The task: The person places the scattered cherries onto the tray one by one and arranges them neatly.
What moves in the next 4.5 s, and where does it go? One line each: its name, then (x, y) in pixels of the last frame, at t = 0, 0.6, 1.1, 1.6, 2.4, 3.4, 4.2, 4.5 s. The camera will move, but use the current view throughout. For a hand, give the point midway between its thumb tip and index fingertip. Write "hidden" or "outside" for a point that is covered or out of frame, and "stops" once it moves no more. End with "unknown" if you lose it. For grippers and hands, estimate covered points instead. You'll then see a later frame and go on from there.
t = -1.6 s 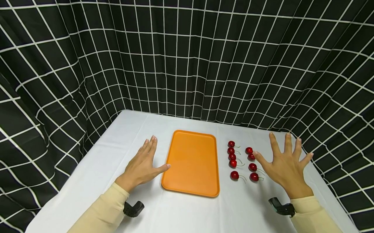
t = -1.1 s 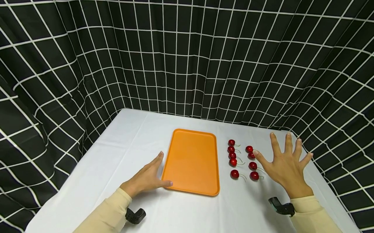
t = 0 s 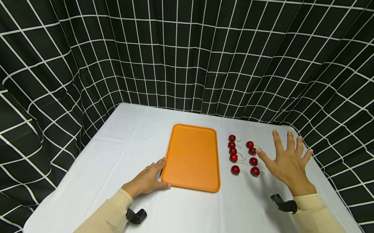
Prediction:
red cherry with stem: (255, 172) (255, 172) (255, 172) (255, 172) (255, 172) (256, 171) (253, 165) (244, 152)
right hand: (271, 141) (276, 137) (292, 133) (284, 148) (271, 164) (266, 172) (262, 166) (253, 152)

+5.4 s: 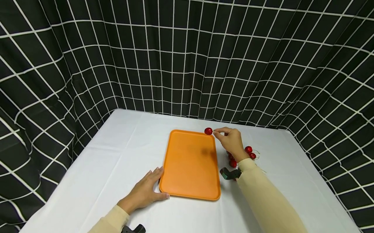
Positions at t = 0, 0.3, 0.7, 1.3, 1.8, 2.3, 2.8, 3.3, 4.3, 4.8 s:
red cherry with stem: (209, 131) (199, 128) (187, 128) (180, 133) (177, 132) stops
right hand: (218, 132) (208, 129) (196, 129) (188, 133) (184, 133) (183, 133) (184, 134) (189, 128) (234, 126) (265, 145)

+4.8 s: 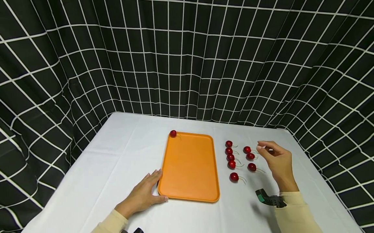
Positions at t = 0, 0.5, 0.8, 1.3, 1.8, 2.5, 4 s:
red cherry with stem: (252, 167) (252, 167) (252, 167) (252, 167) (252, 166) (252, 162) (201, 127)
right hand: (262, 145) (270, 156) (268, 160) (264, 165) (262, 169) (261, 165) (211, 129)

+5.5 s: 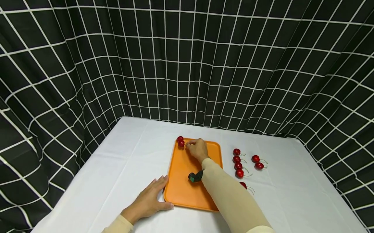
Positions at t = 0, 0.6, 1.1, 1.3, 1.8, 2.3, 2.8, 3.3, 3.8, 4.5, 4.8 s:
right hand: (190, 145) (188, 145) (187, 145) (187, 145) (190, 145) (205, 136) (242, 149) (258, 168) (255, 178) (253, 188) (254, 187)

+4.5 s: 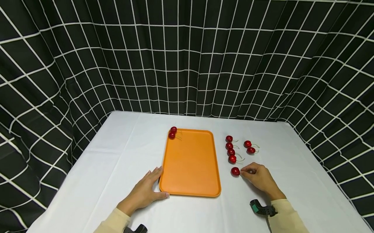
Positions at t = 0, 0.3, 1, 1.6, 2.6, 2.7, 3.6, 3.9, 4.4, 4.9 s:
red cherry with stem: (235, 172) (235, 170) (231, 153) (214, 133) (184, 130) (182, 130) (173, 139) (173, 141) stops
right hand: (245, 173) (245, 172) (241, 154) (224, 136) (193, 131) (192, 132) (183, 140) (182, 141) stops

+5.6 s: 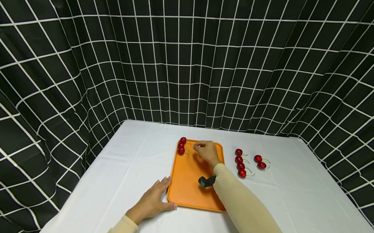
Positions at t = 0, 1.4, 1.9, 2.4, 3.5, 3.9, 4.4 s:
red cherry with stem: (242, 173) (242, 173) (242, 173) (242, 173) (229, 156) (211, 149) (192, 149)
right hand: (197, 146) (260, 160) (253, 170) (252, 175) (238, 159) (220, 152) (200, 151)

